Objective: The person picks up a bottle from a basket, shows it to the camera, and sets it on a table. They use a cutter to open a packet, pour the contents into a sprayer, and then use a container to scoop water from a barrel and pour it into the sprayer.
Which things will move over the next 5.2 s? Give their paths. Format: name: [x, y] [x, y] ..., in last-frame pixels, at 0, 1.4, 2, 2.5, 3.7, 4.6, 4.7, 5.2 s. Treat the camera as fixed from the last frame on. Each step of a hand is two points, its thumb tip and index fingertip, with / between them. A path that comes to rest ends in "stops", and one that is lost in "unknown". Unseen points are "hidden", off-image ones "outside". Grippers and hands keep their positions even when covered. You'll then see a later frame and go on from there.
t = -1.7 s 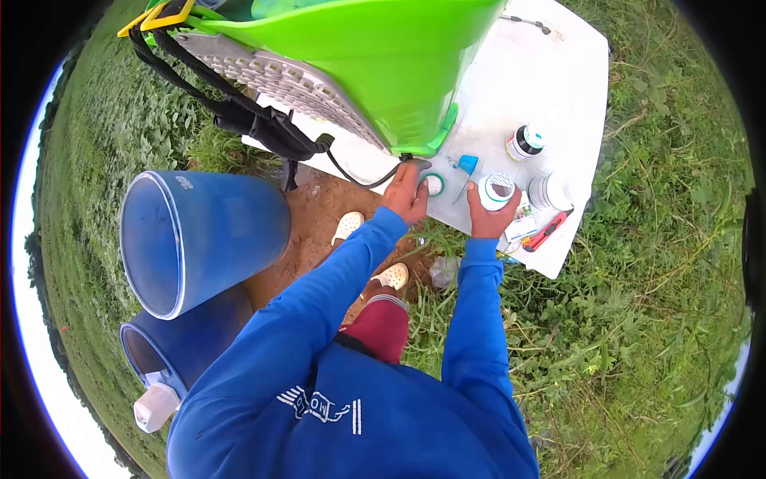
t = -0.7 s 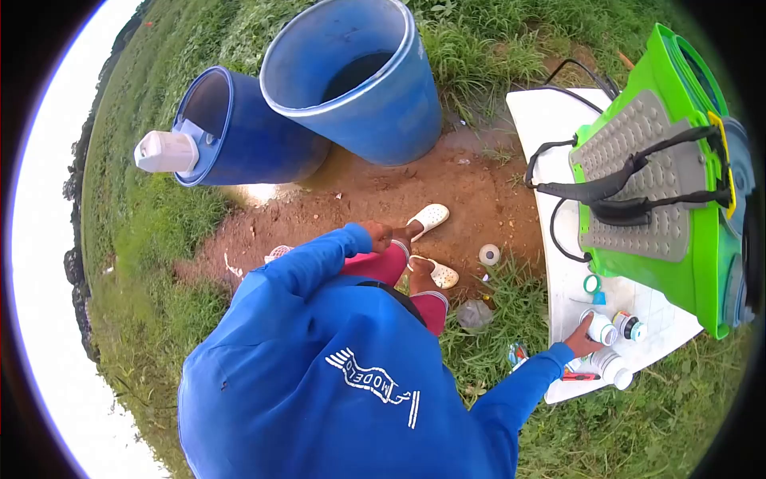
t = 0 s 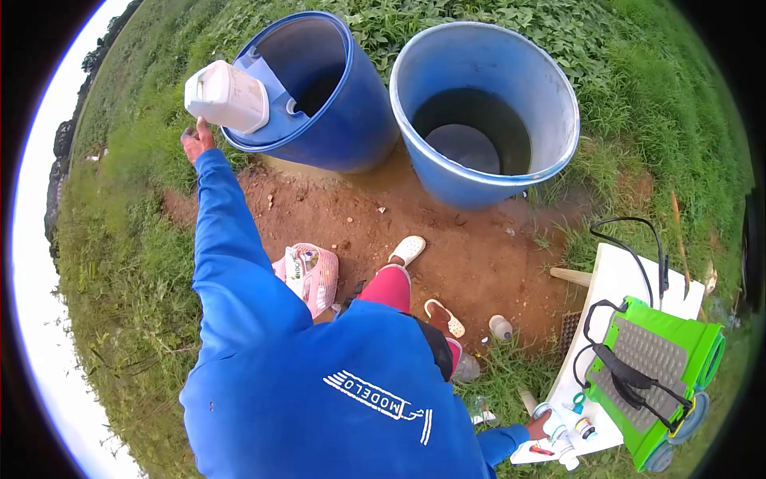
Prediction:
white bottle with green-striped label: [549, 422] [547, 302] [537, 284] [534, 268] [587, 375] [598, 453] [600, 453] [603, 447]
white cut-open plastic jug: [226, 97] [492, 165] [446, 161] [461, 167] [625, 118] hidden hidden hidden
left hand: [203, 118]/[189, 130] [501, 162]/[501, 150] [481, 185]/[484, 175] [500, 186]/[501, 175] [643, 96]/[639, 77] unknown
right hand: [551, 411]/[561, 420] [535, 294]/[552, 294] [525, 275]/[541, 279] [520, 259]/[537, 266] [577, 365]/[592, 364] [597, 446]/[606, 447] [598, 447]/[610, 446] [600, 442]/[617, 443]

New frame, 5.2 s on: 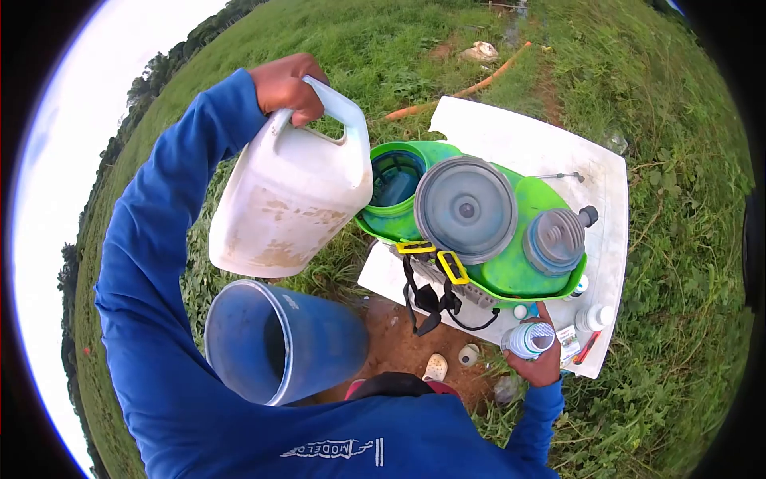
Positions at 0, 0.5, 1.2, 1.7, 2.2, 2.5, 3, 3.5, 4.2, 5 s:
white bottle with green-striped label: [528, 339] [519, 339] [521, 346] [516, 348] [514, 353] [512, 357] [503, 360] [468, 360] [338, 357] [330, 348]
white cut-open plastic jug: [292, 189] [292, 186] [301, 190] [305, 191] [317, 186] [325, 183] [338, 179] [286, 205] [245, 343] [293, 371]
left hand: [305, 116]/[301, 118] [310, 115]/[313, 111] [325, 115]/[331, 103] [342, 106]/[353, 98] [356, 99]/[365, 92] [368, 97]/[377, 92] [383, 99]/[392, 95] [282, 138]/[290, 125] [239, 343]/[236, 341] [315, 359]/[312, 354]
right hand: [509, 351]/[540, 304] [500, 353]/[528, 308] [503, 362]/[531, 311] [499, 363]/[524, 313] [495, 367]/[520, 324] [494, 371]/[516, 330] [485, 376]/[501, 341] [451, 378]/[465, 352] [331, 371]/[336, 346] [323, 360]/[336, 338]

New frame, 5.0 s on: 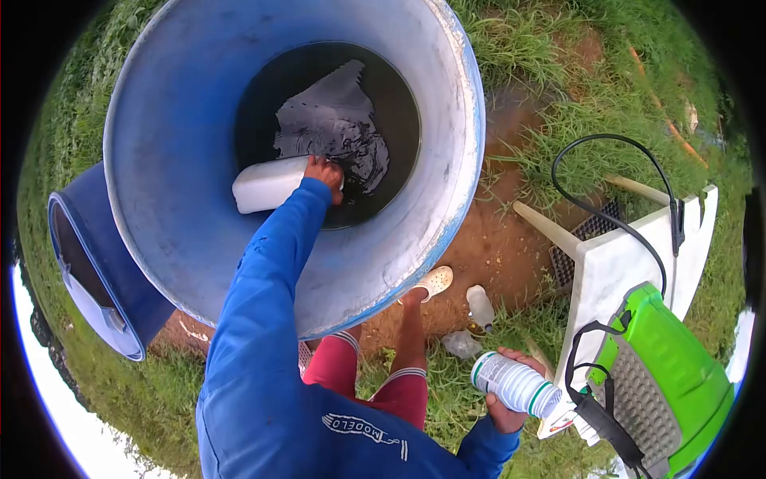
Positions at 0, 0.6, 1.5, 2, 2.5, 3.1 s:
white bottle with green-striped label: [515, 383] [500, 380] [536, 463] outside outside outside
white cut-open plastic jug: [275, 184] [305, 184] [338, 201] hidden hidden hidden
left hand: [331, 191]/[331, 175] [361, 195]/[360, 178] [304, 219]/[296, 195] unknown
right hand: [487, 397]/[524, 357] [471, 394]/[508, 352] [508, 477]/[547, 442] outside outside outside/[605, 472]

